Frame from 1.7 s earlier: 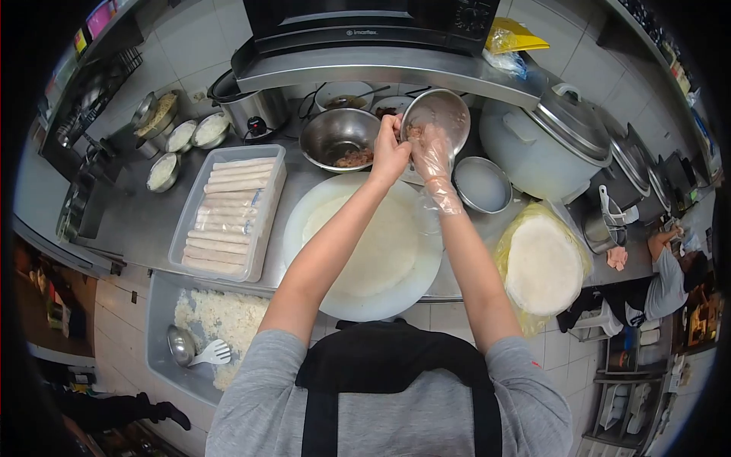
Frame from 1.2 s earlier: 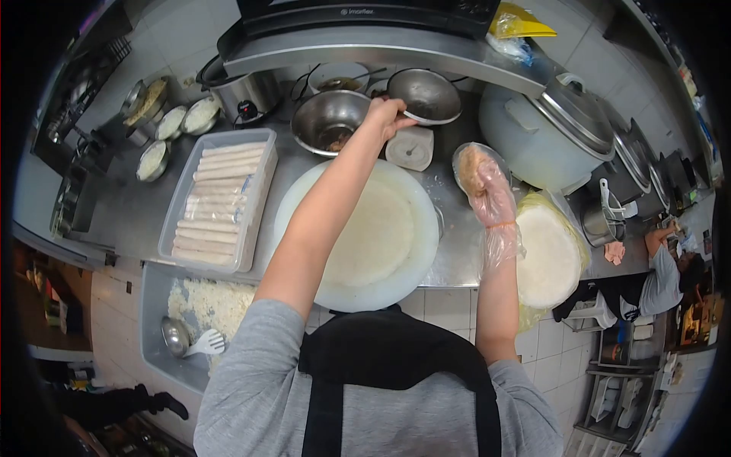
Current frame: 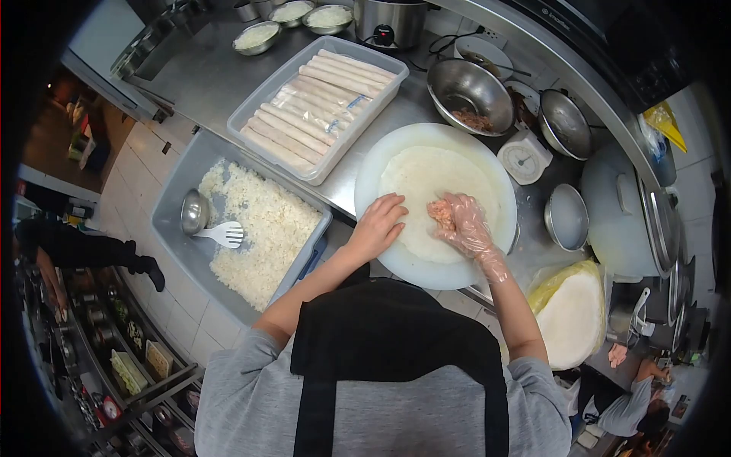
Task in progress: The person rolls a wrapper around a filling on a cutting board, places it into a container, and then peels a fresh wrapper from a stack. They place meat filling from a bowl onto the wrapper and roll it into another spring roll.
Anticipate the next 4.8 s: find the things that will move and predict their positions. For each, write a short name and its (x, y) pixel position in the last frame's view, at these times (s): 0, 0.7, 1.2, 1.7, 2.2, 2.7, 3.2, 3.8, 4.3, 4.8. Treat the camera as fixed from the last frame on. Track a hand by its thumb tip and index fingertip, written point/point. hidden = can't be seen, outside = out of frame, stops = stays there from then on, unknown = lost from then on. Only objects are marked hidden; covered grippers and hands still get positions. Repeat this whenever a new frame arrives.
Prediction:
portion of pink meat filling: (441, 214) (435, 207) (429, 203) (418, 199) (428, 204) (426, 200) (416, 197) (414, 198) (414, 197) (424, 201)
left hand: (401, 226)/(404, 213) (401, 227)/(405, 214) (401, 228)/(404, 213) (394, 235)/(401, 221) (392, 237)/(400, 220) (391, 238)/(400, 220) (391, 236)/(400, 217) (384, 225)/(387, 203) stops
right hand: (440, 222)/(443, 200) (426, 214)/(432, 190) (426, 213)/(430, 180) (418, 230)/(412, 194) (478, 177)/(457, 171) (419, 210)/(431, 198) (406, 204)/(412, 184) (419, 194)/(419, 179) (399, 194)/(412, 191) (391, 194)/(402, 186)

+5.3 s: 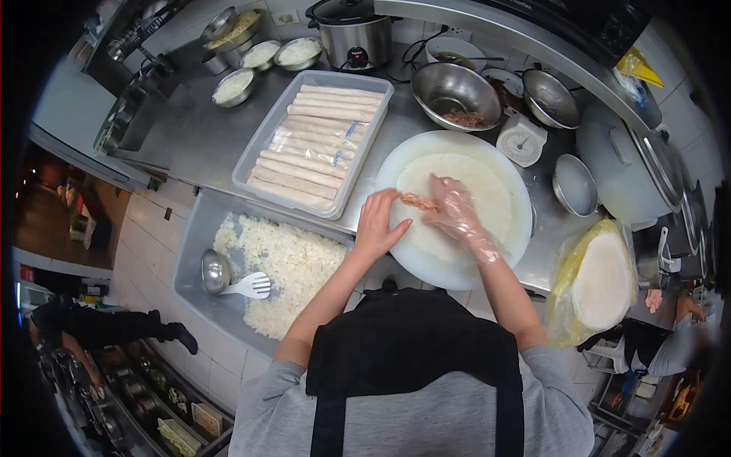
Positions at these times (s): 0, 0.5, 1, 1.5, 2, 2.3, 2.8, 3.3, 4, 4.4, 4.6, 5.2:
portion of pink meat filling: (432, 206) (440, 208) (439, 207) (439, 209) (443, 211) stops
left hand: (409, 224)/(398, 192) (417, 228)/(399, 175) (416, 228)/(396, 172) (417, 228)/(397, 172) (416, 228)/(398, 173) (417, 229)/(399, 174) (415, 229)/(403, 178) stops
right hand: (424, 209)/(429, 186) (420, 206)/(425, 198) (420, 209)/(429, 197) (435, 222)/(442, 202) (454, 223)/(459, 210) (449, 219)/(453, 206) (464, 219)/(467, 205) (458, 221)/(459, 210) (465, 224)/(474, 207) (460, 221)/(464, 210) (470, 214)/(472, 202) (470, 226)/(476, 209)

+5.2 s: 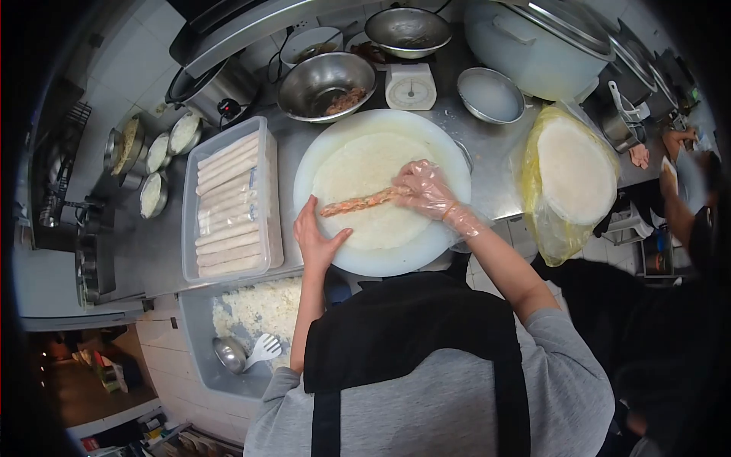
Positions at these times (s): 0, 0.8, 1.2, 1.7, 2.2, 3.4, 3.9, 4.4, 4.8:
left hand: (349, 232)/(312, 199) (350, 233)/(311, 198) (349, 232)/(311, 196) (349, 233)/(310, 197) (335, 226)/(296, 203) (417, 256)/(418, 228) (392, 258)/(390, 234) (364, 270)/(355, 246) (358, 269)/(350, 246)
right hand: (398, 201)/(395, 182) (407, 199)/(404, 181) (406, 192)/(399, 177) (414, 200)/(405, 181) (418, 192)/(407, 176) (420, 196)/(410, 176) (375, 206)/(364, 189) (349, 213)/(339, 198) (329, 218)/(324, 199)

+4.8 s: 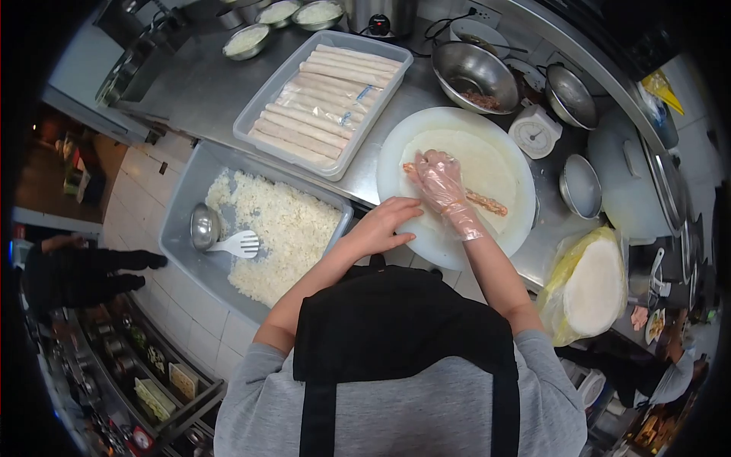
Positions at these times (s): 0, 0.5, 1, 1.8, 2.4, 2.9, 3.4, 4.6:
left hand: (409, 235)/(418, 211) (407, 202)/(403, 188) (407, 203)/(405, 188) (405, 193)/(402, 178) (415, 211)/(419, 191) (439, 221)/(438, 216) (442, 214)/(440, 209) (437, 186)/(448, 164)
right hand: (411, 176)/(418, 158) (440, 189)/(448, 184) (495, 216)/(505, 200) (411, 173)/(415, 169) (495, 216)/(502, 203) (494, 217)/(501, 197) (504, 222)/(513, 191) (480, 194)/(482, 186)

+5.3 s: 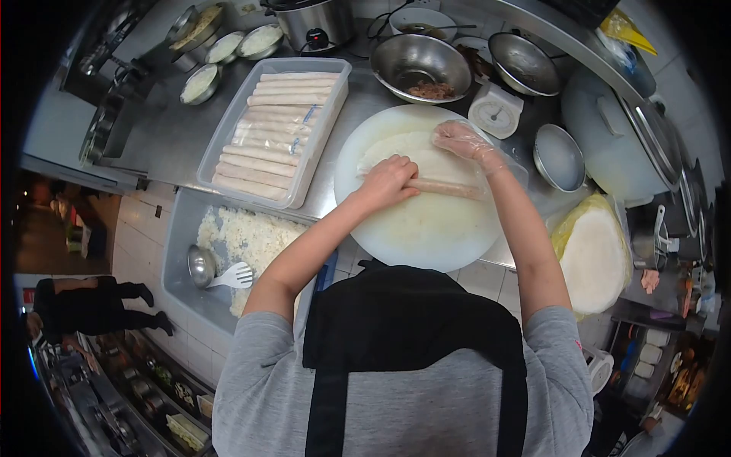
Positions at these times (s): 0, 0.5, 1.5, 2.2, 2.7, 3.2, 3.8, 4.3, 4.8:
left hand: (416, 193)/(412, 177) (459, 203)/(455, 188) (382, 190)/(379, 174) (394, 194)/(394, 178) (413, 196)/(413, 182) (432, 200)/(428, 186) (460, 206)/(453, 190) (484, 208)/(474, 194) (410, 195)/(402, 181)

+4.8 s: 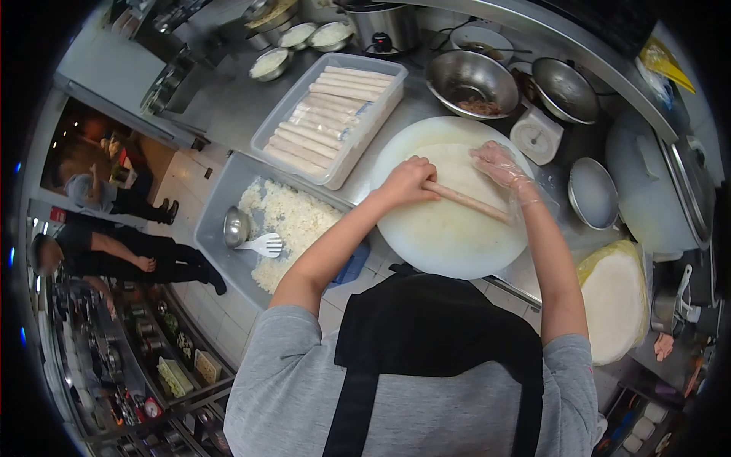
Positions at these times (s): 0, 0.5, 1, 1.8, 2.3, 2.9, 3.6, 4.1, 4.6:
thin round spring roll wrapper: (456, 193) (459, 191) (457, 192) (453, 194) (456, 193) (456, 186) (459, 171) (451, 197) (452, 203)
left hand: (439, 198)/(434, 184) (434, 201)/(432, 185) (430, 204)/(428, 190) (440, 205)/(440, 190) (409, 188)/(412, 181) (446, 212)/(459, 180) (447, 185)/(461, 171) (435, 199)/(455, 190) (445, 235)/(454, 199)
right hand: (477, 165)/(473, 153) (480, 160)/(475, 152) (481, 165)/(480, 156) (456, 208)/(465, 196) (496, 211)/(502, 206) (511, 197)/(514, 192) (484, 188)/(484, 180) (474, 209)/(479, 204) (592, 199)/(598, 195)

